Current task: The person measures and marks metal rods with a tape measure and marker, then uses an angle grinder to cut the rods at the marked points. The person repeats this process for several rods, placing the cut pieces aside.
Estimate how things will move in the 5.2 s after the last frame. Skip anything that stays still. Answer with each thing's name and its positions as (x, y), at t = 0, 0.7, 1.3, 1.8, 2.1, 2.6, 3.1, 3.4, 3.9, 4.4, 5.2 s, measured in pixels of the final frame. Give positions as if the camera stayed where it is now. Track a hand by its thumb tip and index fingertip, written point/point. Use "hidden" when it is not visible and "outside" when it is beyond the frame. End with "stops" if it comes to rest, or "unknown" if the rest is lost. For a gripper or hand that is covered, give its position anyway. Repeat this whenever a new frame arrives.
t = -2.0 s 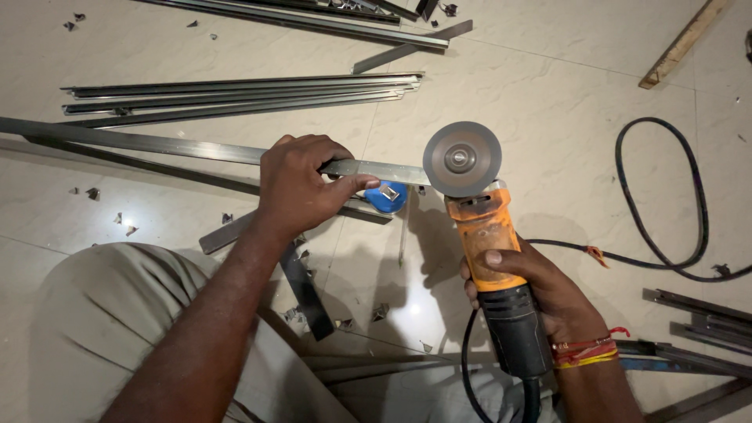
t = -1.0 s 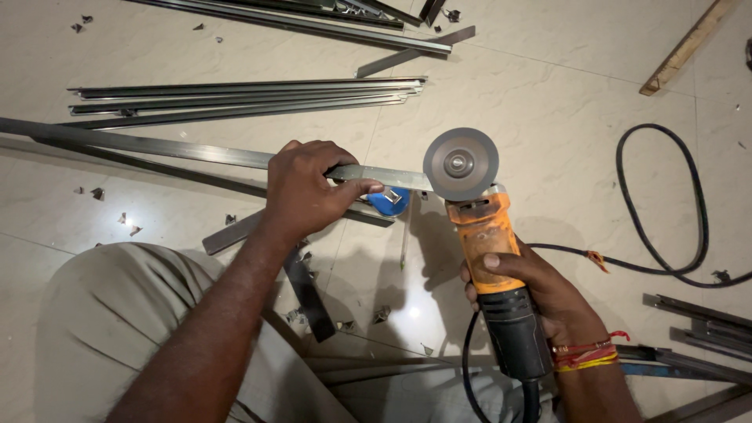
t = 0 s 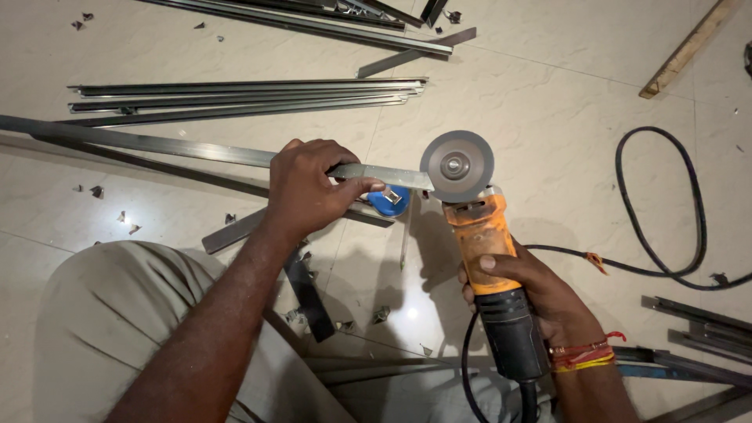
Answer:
orange and black angle grinder: (486, 255) (484, 255) (481, 257) (480, 258) (479, 259) (477, 258) (475, 258) (472, 257) (470, 256) (484, 253) (474, 248)
long metal rod: (215, 153) (214, 153) (211, 153) (211, 154) (211, 154) (210, 153) (209, 155) (208, 157) (207, 157) (210, 157) (240, 105)
left hand: (381, 188)/(354, 174) (382, 187)/(354, 176) (382, 190)/(354, 176) (382, 187)/(354, 175) (382, 189)/(354, 178) (380, 188)/(353, 179) (382, 192)/(354, 180) (382, 194)/(354, 181) (383, 196)/(355, 181) (385, 184)/(356, 180) (379, 125)/(375, 120)
right hand: (484, 258)/(469, 245) (481, 259)/(465, 246) (477, 260)/(466, 245) (477, 261)/(466, 246) (475, 262)/(464, 247) (472, 262)/(461, 250) (470, 262)/(458, 245) (468, 260)/(456, 243) (465, 260)/(455, 243) (480, 247)/(468, 249) (476, 238)/(455, 236)

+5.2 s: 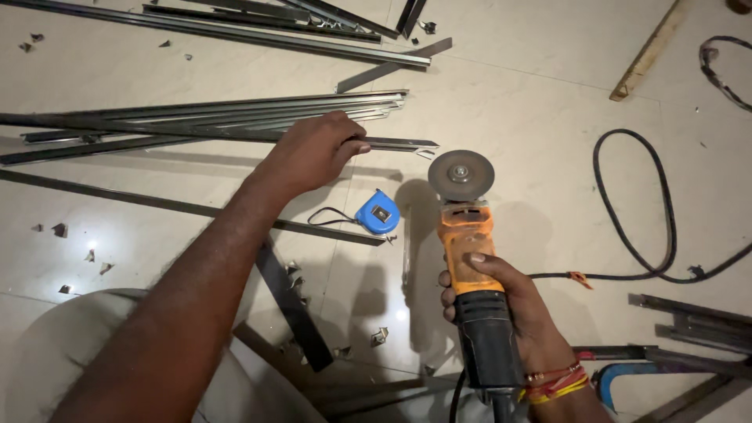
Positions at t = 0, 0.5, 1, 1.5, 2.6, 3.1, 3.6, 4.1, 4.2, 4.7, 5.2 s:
orange and black angle grinder: (472, 267) (470, 262) (464, 263) (454, 268) (493, 240) (504, 235) (506, 222) (519, 195) (520, 193) (527, 197) (525, 203)
long metal rod: (219, 133) (219, 137) (217, 141) (210, 142) (158, 160) stops
left hand: (367, 146)/(361, 140) (374, 154)/(364, 155) (378, 157)/(366, 158) (378, 158)/(367, 155) (388, 187)/(401, 169) (481, 342)/(525, 296) (482, 332)/(512, 265) (313, 225)/(317, 222) (312, 225)/(316, 222) (315, 227)/(308, 226) (314, 223)/(316, 188)
right hand: (474, 257)/(451, 255) (471, 251)/(449, 250) (465, 252)/(444, 253) (453, 257)/(437, 260) (492, 235)/(472, 241) (505, 227)/(480, 239) (512, 214)/(484, 215) (526, 183)/(500, 187) (529, 178)/(502, 182) (534, 177)/(511, 183) (511, 196)/(504, 208)

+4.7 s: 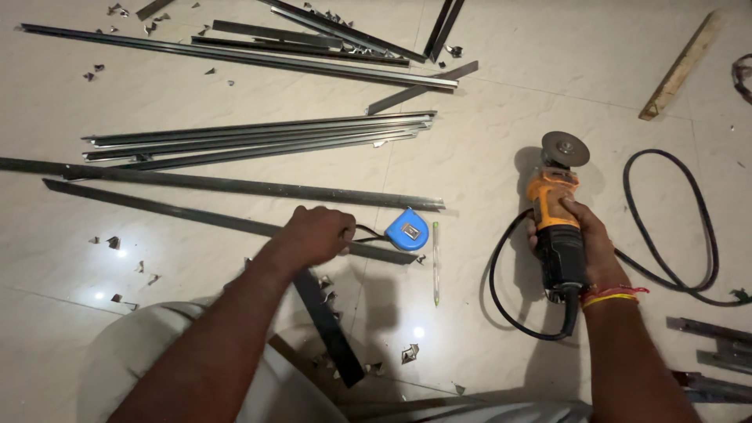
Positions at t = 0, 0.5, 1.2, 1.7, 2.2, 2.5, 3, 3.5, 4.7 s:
long metal rod: (221, 184) (221, 184) (221, 184) (221, 184) (221, 184) (221, 184) (265, 185) (292, 165) (327, 172)
shorter metal channel rod: (229, 222) (219, 217) (234, 186) (238, 177) (248, 169) (250, 179) (266, 177) (290, 168) (319, 177)
left hand: (348, 243)/(341, 242) (349, 240)/(351, 206) (370, 202)/(386, 183) (360, 195)/(378, 174) (361, 203)/(379, 186) (368, 204)/(381, 187) (377, 198)/(388, 182) (394, 195)/(392, 185) (412, 209)/(416, 194)
right hand: (566, 197)/(541, 202) (542, 216)/(534, 227) (535, 230)/(544, 242) (529, 233)/(549, 247) (529, 212)/(545, 220) (511, 216)/(519, 233) (451, 210)/(444, 188) (452, 204)/(450, 190) (441, 214)/(441, 199)

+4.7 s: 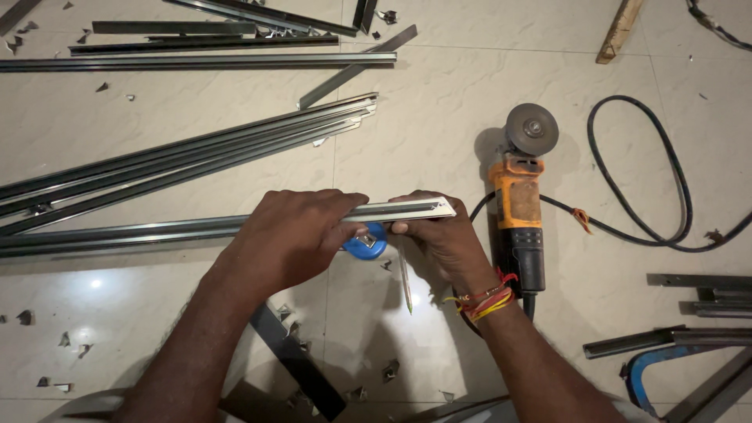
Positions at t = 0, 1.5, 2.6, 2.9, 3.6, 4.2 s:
long metal rod: (217, 233) (193, 218) (189, 211) (166, 234) (144, 232) (56, 261)
shorter metal channel rod: (226, 224) (212, 211) (207, 202) (209, 217) (248, 201) (446, 195)
left hand: (357, 230)/(361, 207) (361, 216)/(354, 191) (369, 205)/(359, 184) (395, 212)/(392, 195) (389, 205)/(368, 191) (339, 223)/(312, 216)
right hand: (394, 223)/(392, 205) (468, 192)/(454, 184) (443, 209)/(426, 202) (427, 191)/(404, 182) (467, 168)/(460, 176) (693, 165)/(700, 185)

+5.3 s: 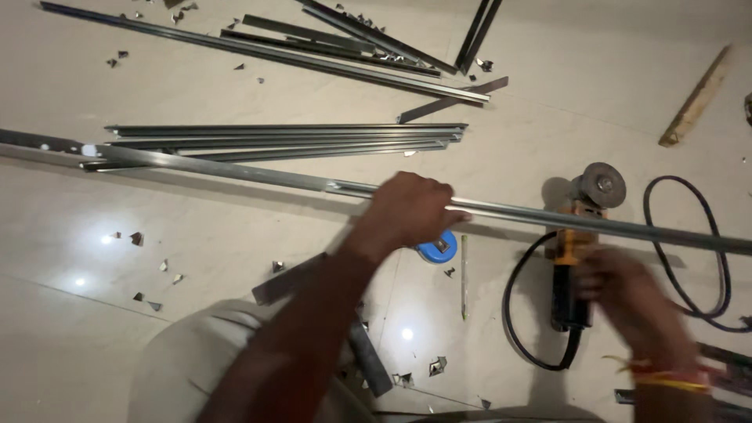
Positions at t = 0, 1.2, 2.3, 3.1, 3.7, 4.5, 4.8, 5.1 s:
long metal rod: (305, 182) (297, 198) (293, 198) (293, 197) (284, 196) (285, 196) (291, 198) (292, 197)
shorter metal channel rod: (552, 220) (541, 235) (531, 235) (530, 234) (514, 233) (515, 233) (525, 235) (527, 234)
clear pen with green end: (463, 277) (381, 159) (356, 171) (356, 170) (359, 170) (362, 166) (353, 175) (363, 167)
left hand: (466, 219)/(438, 213) (474, 239)/(472, 216) (484, 231)/(479, 219) (483, 227)/(477, 223) (445, 186)/(455, 202) (439, 181)/(448, 197) (482, 228)/(473, 229) (484, 226)/(474, 224)
right hand: (595, 250)/(580, 261) (361, 170)/(363, 176) (340, 186)/(351, 184) (341, 182)/(351, 182) (342, 182)/(355, 181) (345, 179)/(358, 177) (340, 189)/(352, 185) (348, 180)/(361, 177)

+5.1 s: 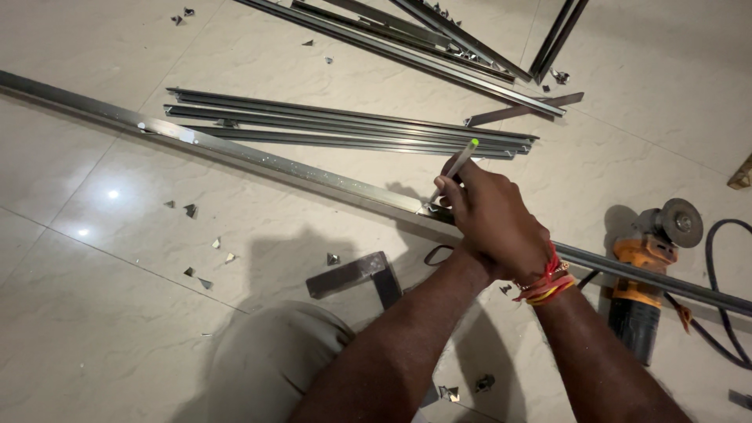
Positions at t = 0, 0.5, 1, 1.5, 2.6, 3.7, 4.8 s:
long metal rod: (349, 188) (348, 188) (349, 188) (381, 190) (486, 208) (496, 190) (520, 190)
shorter metal channel rod: (609, 266) (607, 266) (609, 265) (604, 256) (712, 325) (563, 421) (563, 421)
clear pen with green end: (454, 172) (450, 176) (452, 172) (590, 214) (679, 326) hidden (533, 306)
left hand: (553, 248)/(539, 243) (551, 247)/(541, 241) (556, 246)/(549, 237) (547, 251)/(522, 240) (472, 215)/(476, 201) (503, 204)/(506, 186) (513, 197)/(514, 183)
right hand: (438, 184)/(448, 181) (433, 189)/(442, 187) (440, 182)/(449, 177) (583, 247)/(582, 217) (691, 318)/(671, 300) (505, 307)/(525, 265) (627, 289)/(675, 285)

